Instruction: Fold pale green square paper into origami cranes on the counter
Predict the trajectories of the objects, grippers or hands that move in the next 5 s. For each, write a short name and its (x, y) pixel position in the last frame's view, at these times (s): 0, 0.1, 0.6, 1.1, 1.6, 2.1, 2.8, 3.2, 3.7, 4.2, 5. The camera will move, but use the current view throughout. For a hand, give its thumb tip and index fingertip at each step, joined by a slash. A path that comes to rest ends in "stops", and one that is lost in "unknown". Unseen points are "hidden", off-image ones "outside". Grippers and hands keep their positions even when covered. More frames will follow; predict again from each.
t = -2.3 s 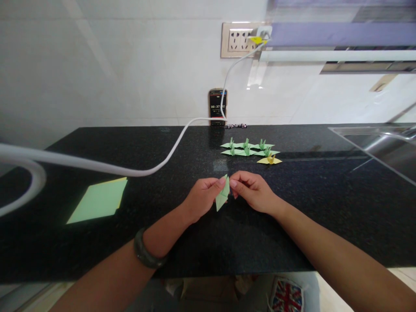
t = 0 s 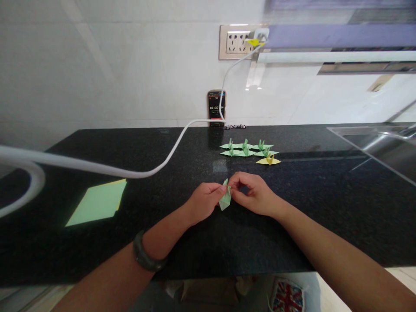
pale green origami crane: (226, 197) (225, 197) (225, 197) (225, 192) (223, 185) (222, 186) (220, 181) (220, 181) (221, 185) (220, 183) (221, 181)
left hand: (228, 187)/(229, 200) (228, 187)/(229, 201) (228, 188)/(230, 201) (231, 191)/(232, 196) (228, 188)/(228, 192) (233, 191)/(231, 189) (228, 185)/(228, 185) (228, 186)/(228, 187) (229, 187)/(229, 189) (228, 185)/(226, 188) (228, 185)/(230, 185)

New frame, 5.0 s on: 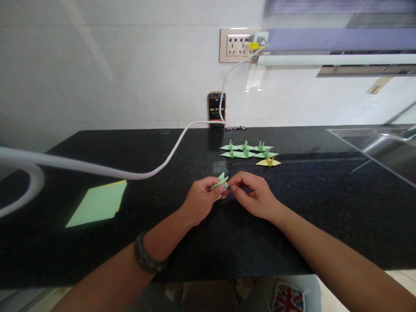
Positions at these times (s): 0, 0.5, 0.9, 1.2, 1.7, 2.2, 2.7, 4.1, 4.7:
pale green origami crane: (221, 183) (220, 183) (219, 183) (219, 185) (218, 187) (220, 185) (219, 192) (226, 184) (229, 185)
left hand: (228, 187)/(229, 187) (226, 185)/(226, 184) (227, 187)/(225, 187) (225, 184)/(225, 185) (223, 182)/(223, 184) (224, 184)/(224, 188) (226, 184)/(226, 187) (227, 185)/(222, 179) (226, 185)/(225, 192)
right hand: (234, 189)/(228, 188) (230, 188)/(227, 188) (229, 187)/(227, 193) (233, 183)/(230, 186) (231, 186)/(227, 193) (228, 194)/(232, 197) (226, 188)/(226, 196) (230, 180)/(230, 184) (232, 183)/(234, 187)

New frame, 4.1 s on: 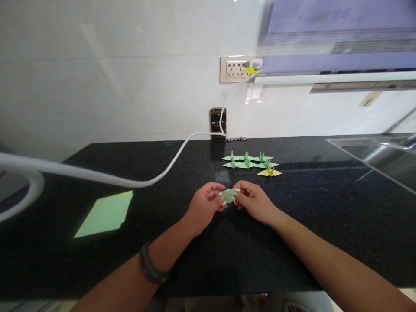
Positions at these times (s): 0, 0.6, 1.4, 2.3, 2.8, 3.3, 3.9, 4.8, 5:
left hand: (229, 197)/(225, 191) (228, 197)/(228, 204) (226, 197)/(229, 208) (223, 194)/(227, 203) (225, 196)/(229, 204) (234, 203)/(242, 206) (225, 193)/(231, 199) (225, 192)/(226, 204) (225, 193)/(227, 205)
right hand: (232, 192)/(233, 196) (234, 194)/(236, 198) (235, 193)/(237, 203) stops

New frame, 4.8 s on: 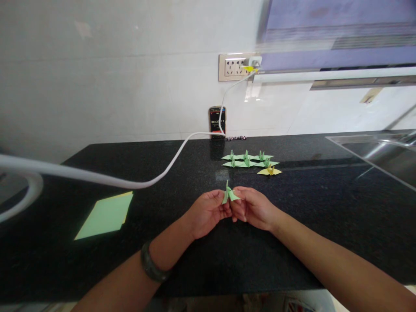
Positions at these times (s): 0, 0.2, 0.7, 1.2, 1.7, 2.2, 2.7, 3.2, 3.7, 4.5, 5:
left hand: (225, 192)/(227, 204) (225, 193)/(227, 205) (225, 192)/(229, 199) (225, 195)/(226, 202) (225, 193)/(228, 197) (219, 189)/(220, 191) (225, 193)/(225, 195) (224, 192)/(224, 192) (227, 197)/(230, 196) (214, 185)/(216, 186) (222, 195)/(223, 187)
right hand: (234, 192)/(238, 202) (235, 191)/(238, 202) (233, 193)/(232, 200) (233, 194)/(233, 199) (233, 193)/(233, 199) (231, 196)/(237, 204) (230, 196)/(233, 202) (231, 193)/(233, 199) (232, 194)/(236, 205) (234, 188)/(238, 198) (232, 196)/(230, 198)

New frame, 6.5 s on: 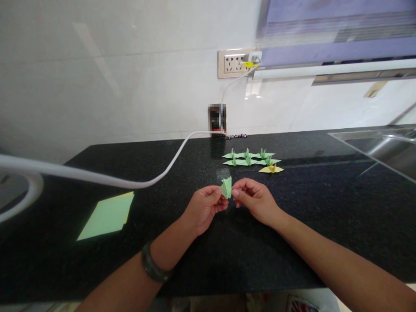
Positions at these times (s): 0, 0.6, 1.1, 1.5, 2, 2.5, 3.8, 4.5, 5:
pale green origami crane: (226, 188) (231, 191) (231, 189) (234, 191) (236, 192) (232, 189) (233, 198) (228, 189) (229, 189)
left hand: (223, 189)/(226, 194) (227, 193)/(228, 192) (229, 201)/(234, 196) (225, 202)/(232, 198) (225, 202)/(231, 201) (228, 198)/(226, 195) (236, 203)/(234, 207) (230, 196)/(231, 195) (233, 197)/(234, 197)

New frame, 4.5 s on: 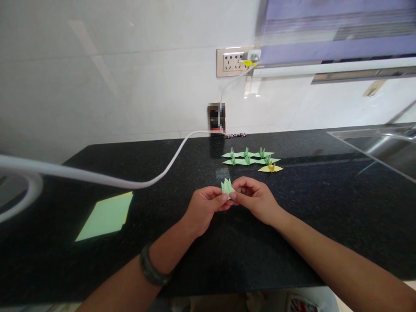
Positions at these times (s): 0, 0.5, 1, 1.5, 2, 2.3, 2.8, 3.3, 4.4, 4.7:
pale green origami crane: (228, 188) (229, 188) (232, 192) (232, 193) (230, 191) (229, 192) (232, 195) stops
left hand: (230, 196)/(231, 195) (233, 196)/(233, 196) (230, 196)/(233, 193) (230, 196)/(230, 193) (229, 194)/(229, 192) (226, 192)/(226, 187) (231, 195)/(232, 196) (233, 199)/(236, 198) (232, 198)/(232, 195) (232, 197)/(233, 196)
right hand: (232, 196)/(233, 191) (234, 195)/(234, 192) (236, 201)/(232, 198) (238, 198)/(233, 198) (234, 196)/(238, 178) (236, 195)/(230, 181) (230, 198)/(234, 192) (234, 193)/(235, 195) (236, 198)/(230, 197) (240, 202)/(231, 203)

